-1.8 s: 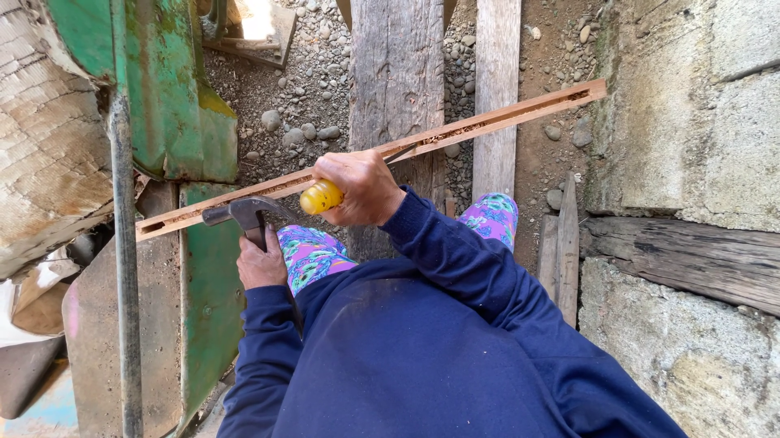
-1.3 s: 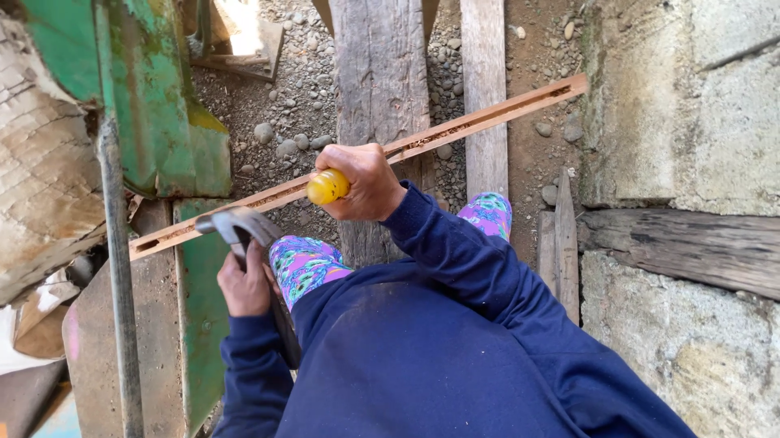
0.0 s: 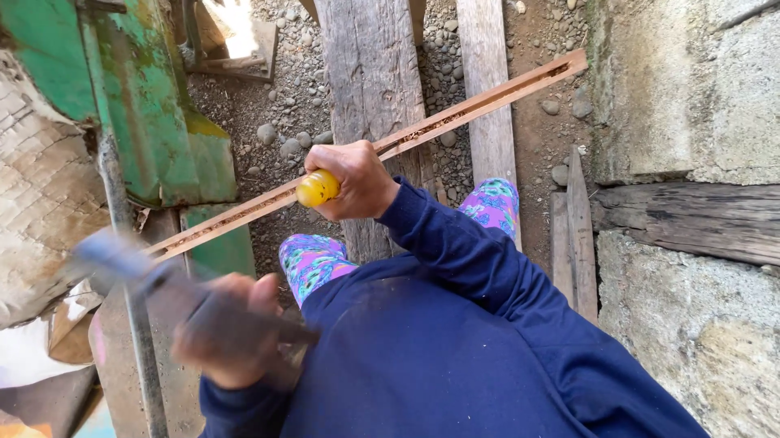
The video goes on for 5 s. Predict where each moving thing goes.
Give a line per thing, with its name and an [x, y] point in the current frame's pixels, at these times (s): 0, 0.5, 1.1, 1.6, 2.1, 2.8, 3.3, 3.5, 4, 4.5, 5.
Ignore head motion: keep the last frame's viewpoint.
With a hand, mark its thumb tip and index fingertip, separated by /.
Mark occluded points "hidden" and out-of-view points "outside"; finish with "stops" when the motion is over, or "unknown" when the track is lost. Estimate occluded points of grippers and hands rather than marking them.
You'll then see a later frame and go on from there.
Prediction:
claw hammer: [195, 310] [255, 258] [248, 263] [270, 247] [244, 246] [247, 241] [248, 243] [246, 243] [246, 243] [208, 276] [275, 251]
yellow-handled chisel: [340, 178] [330, 179] [324, 184] [320, 190] [313, 200] [308, 204] [315, 205] [318, 203] [318, 203] [330, 193] [331, 190]
left hand: [271, 285]/[254, 306] [281, 269]/[267, 286] [276, 266]/[262, 285] [297, 249]/[292, 257] [261, 252]/[252, 261] [264, 247]/[251, 255] [265, 249]/[253, 257] [265, 249]/[251, 258] [264, 250]/[251, 259] [228, 267]/[228, 269] [301, 260]/[287, 261]
right hand: [305, 191]/[317, 175] [296, 200]/[308, 179] [296, 201]/[301, 183] [290, 207]/[299, 185] [285, 226]/[280, 209] [284, 229]/[278, 210] [289, 227]/[291, 209] [295, 225]/[294, 206] [291, 225]/[294, 207] [301, 211]/[306, 196] [298, 212]/[308, 193]

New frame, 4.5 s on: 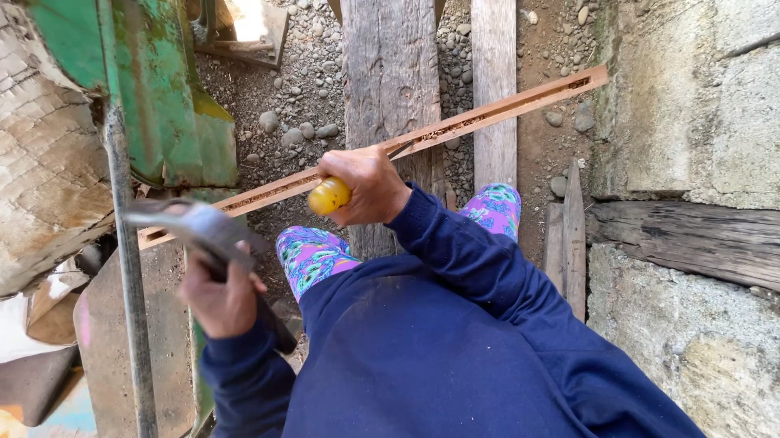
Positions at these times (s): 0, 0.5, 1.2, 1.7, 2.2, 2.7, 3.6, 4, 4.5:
claw hammer: [217, 255] [291, 235] [252, 252] [285, 225] [298, 235] [233, 230] [241, 227] stops
yellow-handled chisel: [353, 181] [356, 178] [355, 175] [353, 177] [347, 175] [326, 192] [460, 108] [461, 114] [439, 119]
left hand: [238, 248]/[237, 251] [317, 247]/[302, 247] [284, 257]/[266, 271] [311, 236]/[305, 229] [308, 246]/[289, 243] [250, 239]/[243, 247] [257, 239]/[244, 248] [257, 240]/[245, 249] [259, 242]/[247, 253]
right hand: [322, 196]/[330, 182] [320, 197]/[333, 179] [318, 192]/[332, 176] [310, 201]/[329, 180] [309, 196]/[322, 180] [296, 213]/[295, 198] [438, 94]/[448, 93] [450, 97]/[460, 92] [411, 108]/[422, 109]

